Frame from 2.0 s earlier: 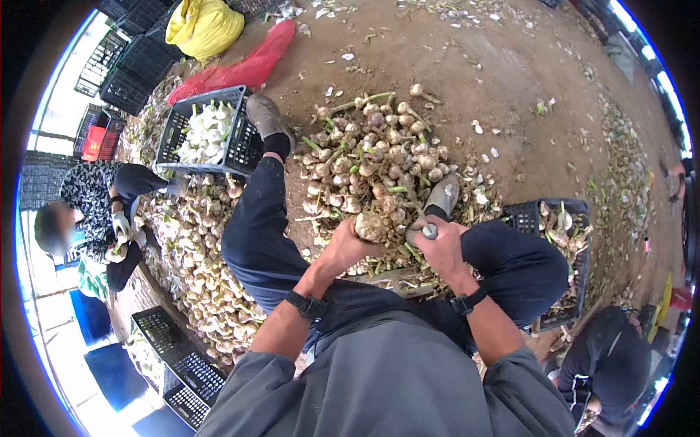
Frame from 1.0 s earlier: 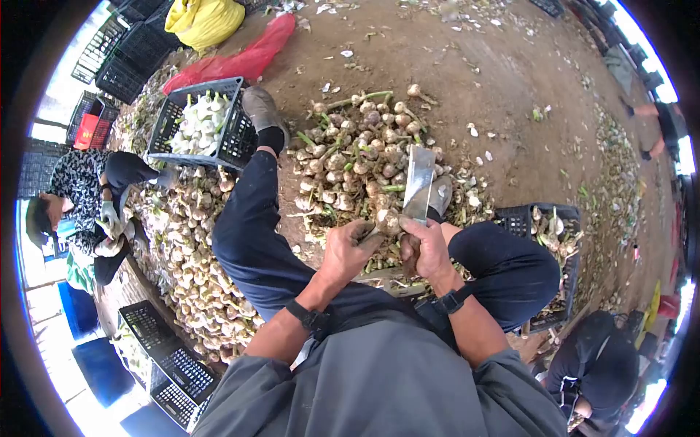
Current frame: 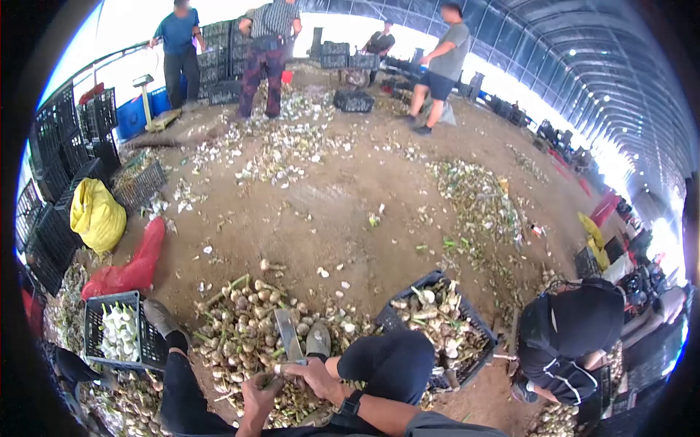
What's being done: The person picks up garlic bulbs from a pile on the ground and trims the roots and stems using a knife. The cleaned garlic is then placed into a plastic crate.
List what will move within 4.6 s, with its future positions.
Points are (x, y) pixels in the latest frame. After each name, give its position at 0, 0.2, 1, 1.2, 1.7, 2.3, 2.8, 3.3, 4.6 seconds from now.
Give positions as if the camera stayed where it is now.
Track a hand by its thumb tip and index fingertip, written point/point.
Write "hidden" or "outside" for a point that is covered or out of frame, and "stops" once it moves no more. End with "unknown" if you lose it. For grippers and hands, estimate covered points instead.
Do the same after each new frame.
cleaver knife with wooden handle: (291, 341) (286, 338) (290, 375) (305, 372) (313, 364) (302, 361) (286, 363) (296, 371) (288, 361)
garlic bulb: (273, 374) (271, 374) (247, 351) (322, 327) hidden hidden hidden hidden hidden
left hand: (280, 380)/(278, 378) (279, 381)/(277, 379) (257, 351)/(258, 352) (317, 334)/(317, 335) (235, 340)/(235, 346) (234, 387)/(211, 383) (235, 387)/(216, 384) (257, 357)/(257, 356) (243, 398)/(238, 399)
right hand: (287, 367)/(288, 372) (282, 367)/(284, 372) (288, 404)/(297, 409) (302, 398)/(304, 403) (306, 375)/(311, 383) (291, 376)/(296, 378) (277, 379)/(281, 381) (287, 385)/(296, 390) (279, 379)/(283, 380)

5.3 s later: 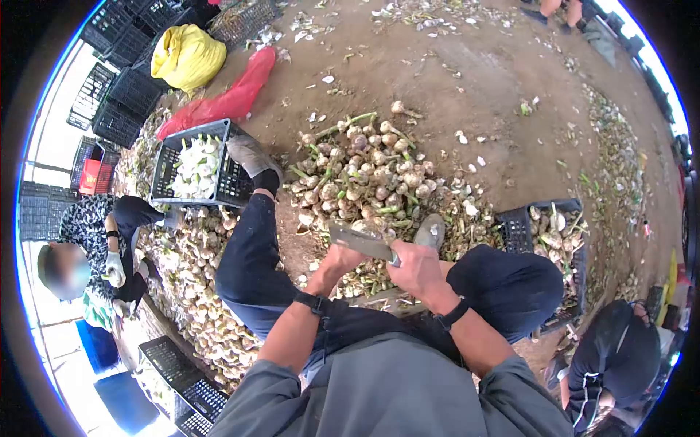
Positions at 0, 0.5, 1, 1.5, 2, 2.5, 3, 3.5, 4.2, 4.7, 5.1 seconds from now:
cleaver knife with wooden handle: (366, 245) (371, 253) (392, 230) (415, 228) (425, 216) (418, 225) (405, 247) (419, 226) (590, 218) (606, 288) (557, 174)
garlic bulb: (357, 231) (363, 235) (362, 247) (358, 231) (368, 257) (372, 254) (364, 241) (332, 225) (531, 260) hidden hidden
left hand: (375, 247)/(374, 243) (380, 255)/(377, 244) (381, 266)/(375, 246) (358, 239)/(360, 220) (362, 237)/(379, 234) (391, 262)/(386, 250) (382, 249)/(378, 238) (351, 230)/(353, 223) (448, 204)/(447, 209) (359, 208)/(353, 210) (386, 232)/(376, 218)
right hand: (389, 263)/(396, 253) (397, 268)/(403, 259) (414, 252)/(418, 243) (402, 251)/(407, 241) (405, 239)/(399, 245) (403, 242)/(409, 244) (403, 256)/(405, 245) (412, 263)/(416, 263) (558, 256)/(556, 258) (593, 293)/(595, 304) (536, 203)/(534, 201)

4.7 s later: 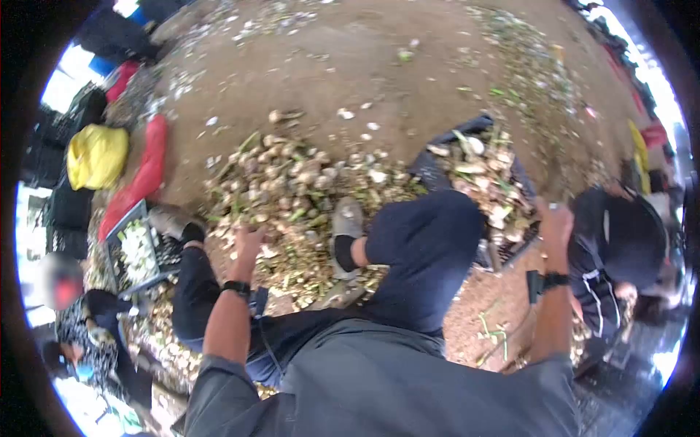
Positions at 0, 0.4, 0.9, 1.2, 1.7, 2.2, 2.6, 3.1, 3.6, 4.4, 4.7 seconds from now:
cleaver knife with wooden handle: (553, 188) (387, 103) (329, 178) (302, 202) (281, 260) (286, 241) (284, 220) (299, 204) (270, 238) (438, 125) (535, 183)
garlic bulb: hidden (295, 235) (308, 237) (294, 234) (284, 250) (274, 262) (283, 250) (291, 241) (257, 253) (382, 184) hidden
left hand: (264, 227)/(262, 230) (297, 237)/(287, 227) (299, 253)/(299, 238) (293, 257)/(295, 236) (301, 260)/(300, 253) (289, 271)/(284, 266) (292, 266)/(282, 248) (289, 251)/(285, 233) (272, 253)/(264, 245) (279, 230)/(280, 222) (267, 240)/(263, 246)
right hand: (539, 200)/(549, 210) (374, 147)/(376, 146) (321, 205)/(327, 210) (298, 224)/(306, 231) (305, 267)/(310, 261) (314, 256)/(316, 248) (282, 251)/(293, 246) (295, 229)/(292, 239) (291, 256)/(298, 251) (414, 181)/(420, 182) (527, 192)/(540, 193)

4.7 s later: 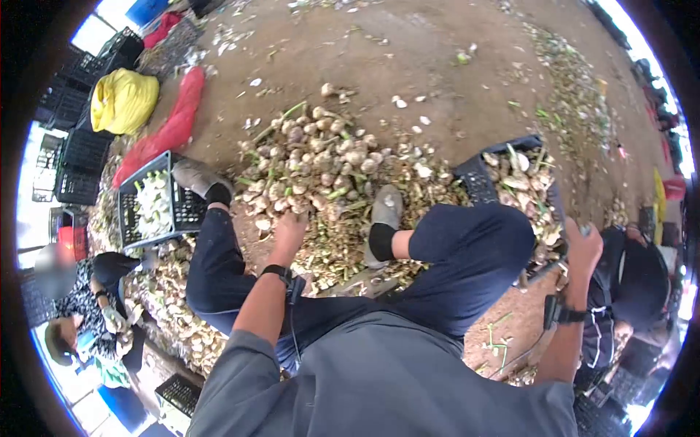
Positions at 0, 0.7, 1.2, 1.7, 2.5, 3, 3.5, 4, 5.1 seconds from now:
cleaver knife with wooden handle: (579, 213) (407, 152) (366, 189) (357, 216) (315, 271) (370, 224) (334, 219) (326, 210) (561, 151)
garlic bulb: hidden (331, 219) (337, 251) (317, 247) (306, 255) (313, 248) (264, 234) (267, 223) (493, 158)
left hand: (304, 215)/(298, 220) (340, 219)/(331, 220) (343, 250)/(342, 236) (334, 263)/(313, 231) (333, 281)/(315, 253) (339, 278)/(328, 249) (276, 239)/(277, 214) (273, 224)/(269, 211) (313, 194)/(319, 196)
right hand: (571, 220)/(581, 223) (388, 180)/(392, 182) (359, 217)/(364, 224) (359, 245)/(366, 246) (345, 278)/(349, 270) (371, 238)/(372, 224) (340, 259)/(344, 254) (328, 246)/(334, 241) (528, 178)/(528, 175)

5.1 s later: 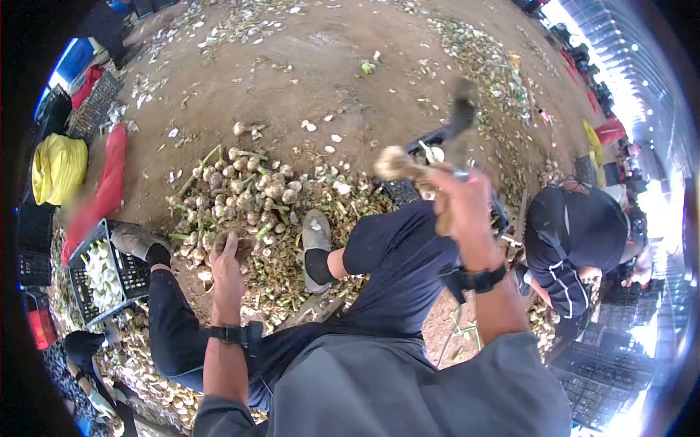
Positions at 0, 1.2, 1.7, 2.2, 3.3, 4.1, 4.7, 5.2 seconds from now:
cleaver knife with wooden handle: (460, 137) (252, 206) (260, 212) (263, 221) (253, 281) (291, 215) (281, 220) (286, 247)
garlic bulb: hidden hidden hidden (204, 270) (243, 266) (241, 284) (270, 266) (254, 283)
left hand: (237, 238)/(243, 238) (144, 409)/(146, 393) (200, 268)/(195, 256) (207, 271)/(207, 269) (262, 278)/(259, 271) (263, 294)/(252, 279) (280, 287)/(256, 251) (251, 269)/(258, 262)
right hand: (431, 172)/(432, 169) (261, 249)/(263, 248) (260, 255)/(267, 254) (262, 254)/(272, 258) (283, 289)/(287, 279) (310, 245)/(310, 233) (276, 255)/(275, 259) (272, 270)/(274, 256)

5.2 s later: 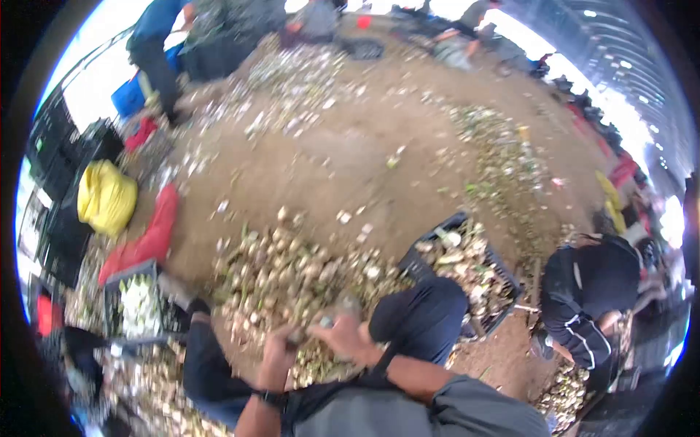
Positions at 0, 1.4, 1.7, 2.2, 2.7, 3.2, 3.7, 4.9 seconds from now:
cleaver knife with wooden handle: (324, 309) (320, 296) (322, 295) (309, 293) (299, 301) (291, 344) (298, 331) (306, 326)
garlic bulb: hidden hidden hidden (250, 331) (295, 333) (288, 340) (291, 339) (283, 338)
left hand: (293, 324)/(299, 320) (158, 370)/(149, 368) (251, 323)/(241, 326) (258, 333)/(257, 335) (304, 346)/(298, 333) (309, 348)/(306, 344) (304, 346)/(296, 340) (294, 335)/(294, 332)
right hand: (311, 325)/(314, 316) (323, 324)/(328, 322) (321, 318)/(326, 318) (309, 316)/(314, 318) (297, 325)/(302, 327) (315, 351)/(313, 344) (323, 340)/(324, 332) (304, 337)/(309, 331)

